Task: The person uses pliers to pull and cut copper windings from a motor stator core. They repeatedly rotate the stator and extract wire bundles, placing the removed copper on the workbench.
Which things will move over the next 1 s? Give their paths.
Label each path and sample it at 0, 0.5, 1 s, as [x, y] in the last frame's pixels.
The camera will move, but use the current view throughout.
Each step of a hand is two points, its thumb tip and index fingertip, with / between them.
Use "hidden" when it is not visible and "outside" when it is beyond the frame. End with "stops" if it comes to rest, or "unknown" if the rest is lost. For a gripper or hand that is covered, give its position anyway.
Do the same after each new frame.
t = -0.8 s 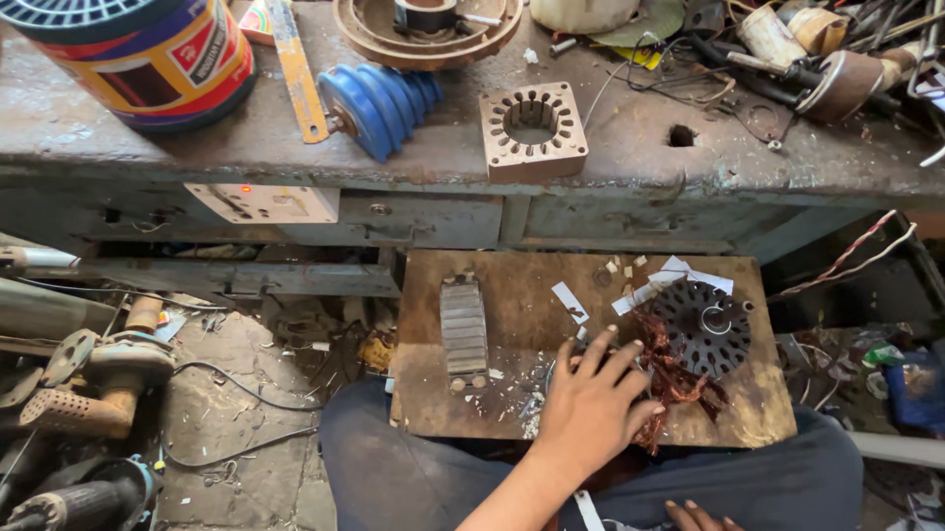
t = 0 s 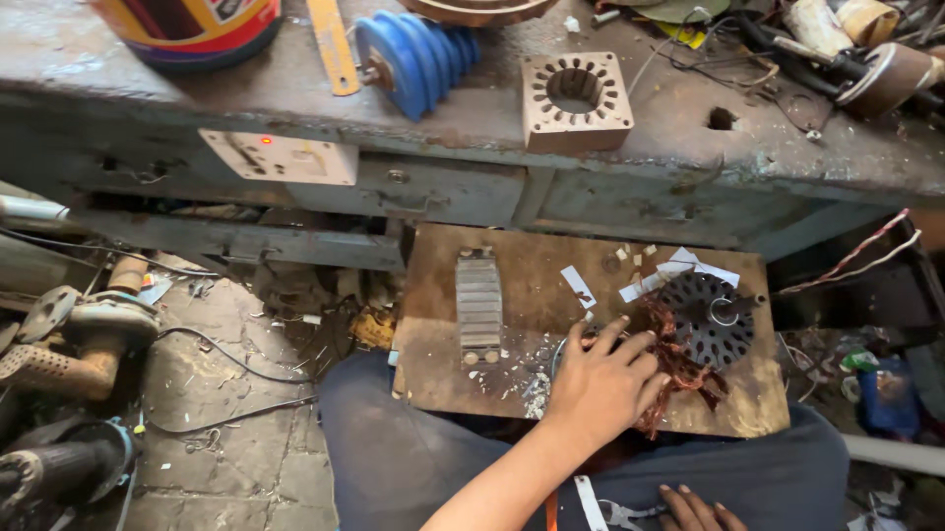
right hand: [665, 509]/[670, 509] [666, 500]/[670, 492] [676, 502]/[672, 473]

